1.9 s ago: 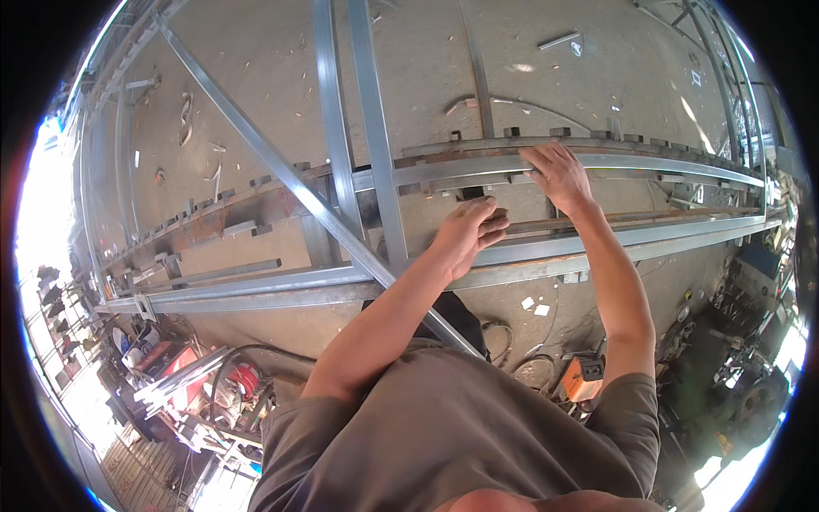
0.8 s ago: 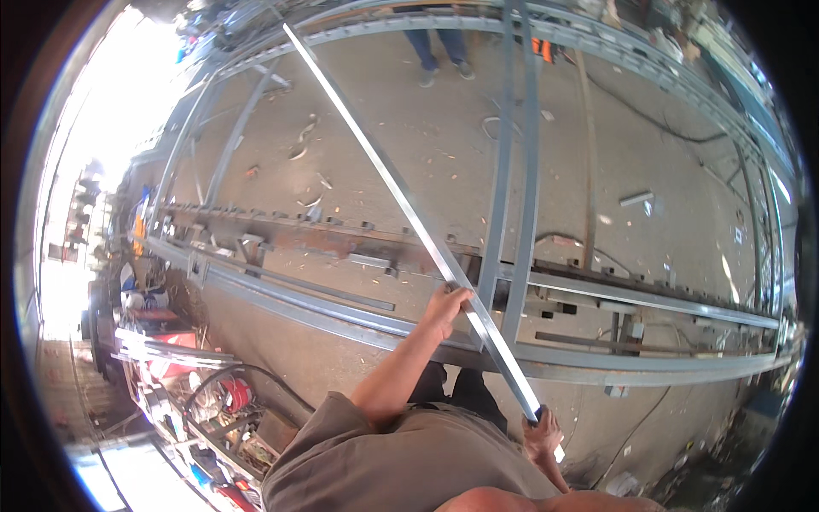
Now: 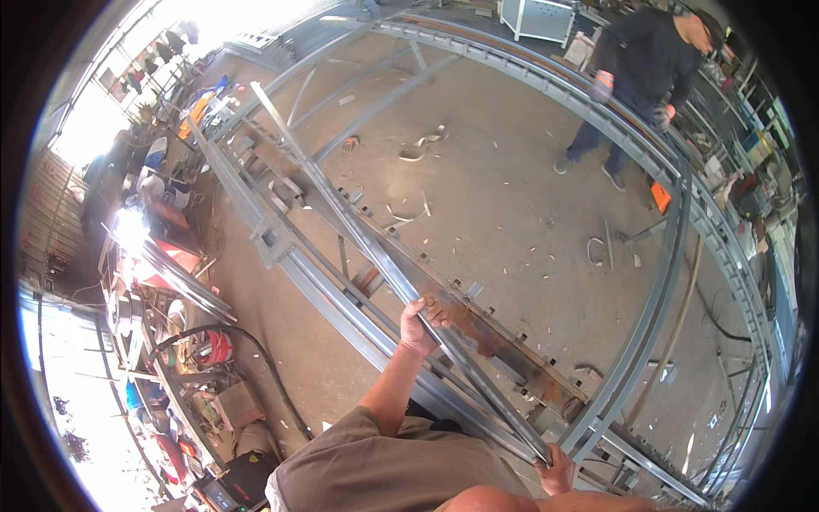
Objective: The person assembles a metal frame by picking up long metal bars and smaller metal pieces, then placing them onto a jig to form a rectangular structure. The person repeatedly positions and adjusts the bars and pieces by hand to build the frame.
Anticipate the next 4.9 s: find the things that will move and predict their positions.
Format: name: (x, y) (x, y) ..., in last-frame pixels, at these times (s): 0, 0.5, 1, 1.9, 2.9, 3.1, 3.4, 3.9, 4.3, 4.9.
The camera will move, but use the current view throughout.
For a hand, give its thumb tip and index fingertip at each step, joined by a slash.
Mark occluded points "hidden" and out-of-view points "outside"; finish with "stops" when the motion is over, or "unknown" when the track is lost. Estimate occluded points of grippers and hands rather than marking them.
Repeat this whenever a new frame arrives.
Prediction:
long square steel tube: (371, 250) (359, 250) (388, 261) (473, 306) (401, 241) stops
left hand: (423, 299)/(428, 304) (425, 297)/(426, 302) (445, 294)/(447, 300) (433, 298)/(426, 301) (416, 393)/(414, 374) (382, 385)/(377, 371) (316, 368)/(316, 361) (262, 332)/(265, 329) (243, 267)/(248, 267) (288, 203)/(296, 197)
right hand: (533, 461)/(549, 445) (550, 446)/(567, 431) (567, 435)/(581, 419) (567, 412)/(578, 401) (492, 410)/(498, 399) (461, 390)/(466, 379) (361, 329)/(370, 320) (303, 246)/(319, 240) (301, 241)/(307, 242) (292, 227)/(307, 225)

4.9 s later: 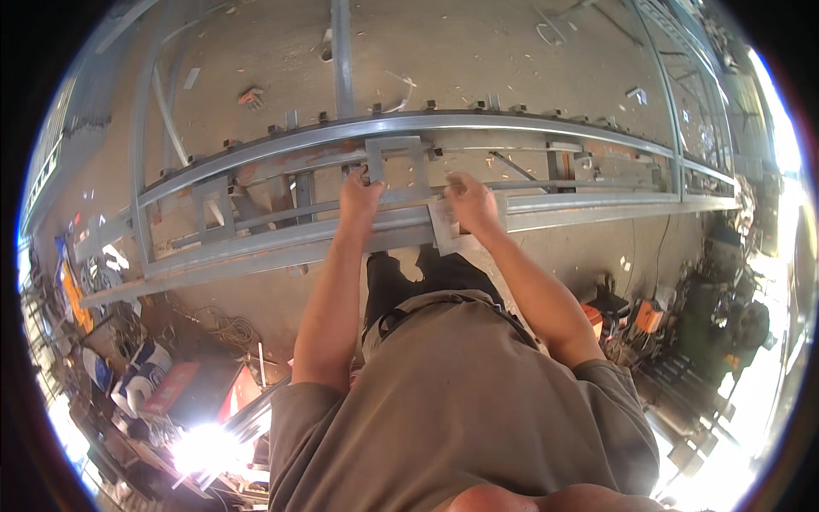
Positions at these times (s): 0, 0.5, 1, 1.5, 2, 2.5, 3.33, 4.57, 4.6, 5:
stack of square metal plates with cutouts: (463, 219) (466, 224) (443, 228) (437, 234) (478, 216) (578, 181) (614, 188) (675, 211) (676, 212) (682, 205)
square metal plate with cutout: (397, 168) (407, 168) (425, 161) (425, 161) (425, 161) (425, 161) (425, 161) hidden hidden hidden
square metal plate with cutout: hidden hidden hidden hidden hidden (618, 187) (636, 171) (660, 174) stops
square metal plate with cutout: hidden hidden hidden hidden hidden hidden hidden (691, 219) (692, 220) (693, 188)
left hand: (384, 180)/(367, 168) (385, 194)/(368, 177) (422, 253)/(422, 259) (442, 241)/(439, 240) (487, 223)/(478, 216) (579, 194)/(571, 182) (620, 194)/(613, 187) (680, 214)/(676, 209) (681, 213)/(677, 209) (686, 205)/(682, 203)
right hand: (445, 193)/(451, 176) (476, 213)/(472, 191) (564, 179)/(564, 179) (567, 180)/(576, 170) (510, 212)/(507, 201) (613, 194)/(606, 192) (636, 178)/(633, 178) (690, 224)/(684, 222) (692, 224)/(687, 221) (695, 194)/(690, 191)

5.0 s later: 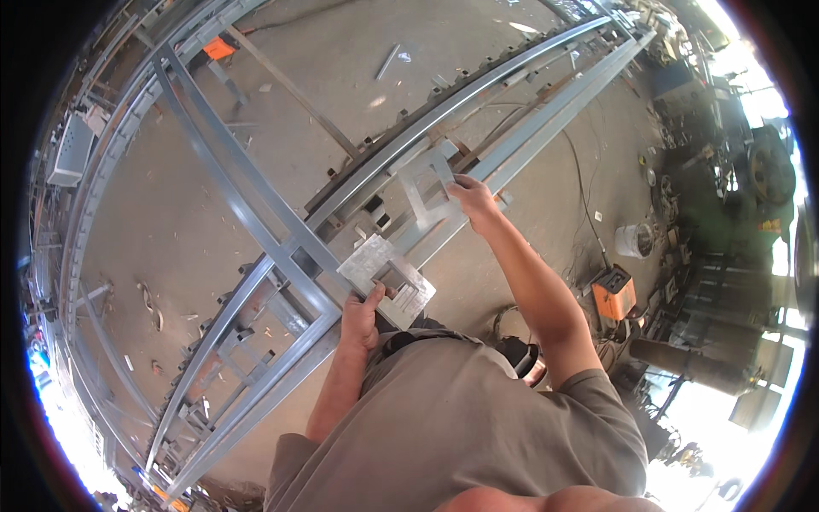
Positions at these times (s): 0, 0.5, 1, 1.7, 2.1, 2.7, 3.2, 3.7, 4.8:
stack of square metal plates with cutouts: (386, 280) (395, 244) (447, 216) (495, 171) (497, 156) (543, 112) (569, 103) (582, 84) (604, 78)
square metal plate with cutout: (427, 187) (418, 171) (428, 160) stops
square metal plate with cutout: hidden hidden hidden (524, 86) (528, 82) (539, 78) (548, 74) stops
left hand: (380, 285)/(378, 282) (392, 246)/(387, 244) (457, 216)/(449, 213) (497, 168)/(493, 170) (499, 152)/(496, 155) (557, 108)/(550, 109) (578, 93)/(573, 96) (590, 74)/(587, 79) (610, 69)/(609, 73)
right hand: (448, 186)/(446, 183) (435, 198)/(434, 185) (474, 197)/(464, 190) (533, 90)/(531, 89) (528, 115)/(526, 102) (565, 113)/(560, 114) (581, 62)/(577, 62) (577, 77)/(572, 68) (607, 43)/(605, 45)

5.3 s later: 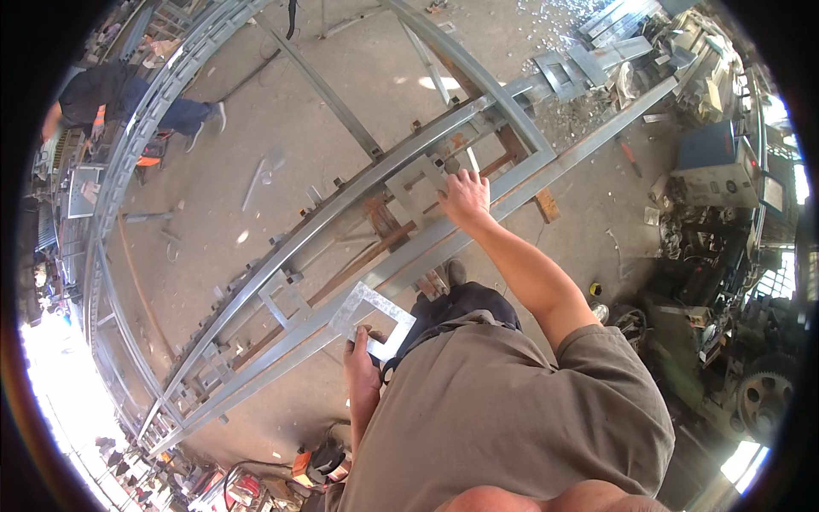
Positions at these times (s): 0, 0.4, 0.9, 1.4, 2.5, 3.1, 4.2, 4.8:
stack of square metal plates with cutouts: (372, 321) (390, 263) (476, 188) (550, 80) hidden hidden hidden hidden
left hand: (359, 328)/(367, 327) (372, 276)/(382, 274) (455, 226)/(454, 220) (440, 346)/(434, 349) (474, 375)/(473, 372) (435, 398)/(437, 394) (300, 459)/(302, 456) (273, 465)/(276, 464)
right hand: (439, 194)/(450, 183) (431, 230)/(428, 236) (523, 174)/(511, 165) (575, 88)/(577, 81) (432, 326)/(427, 324) (356, 409)/(354, 406) (240, 443)/(241, 438) (191, 441)/(191, 436)

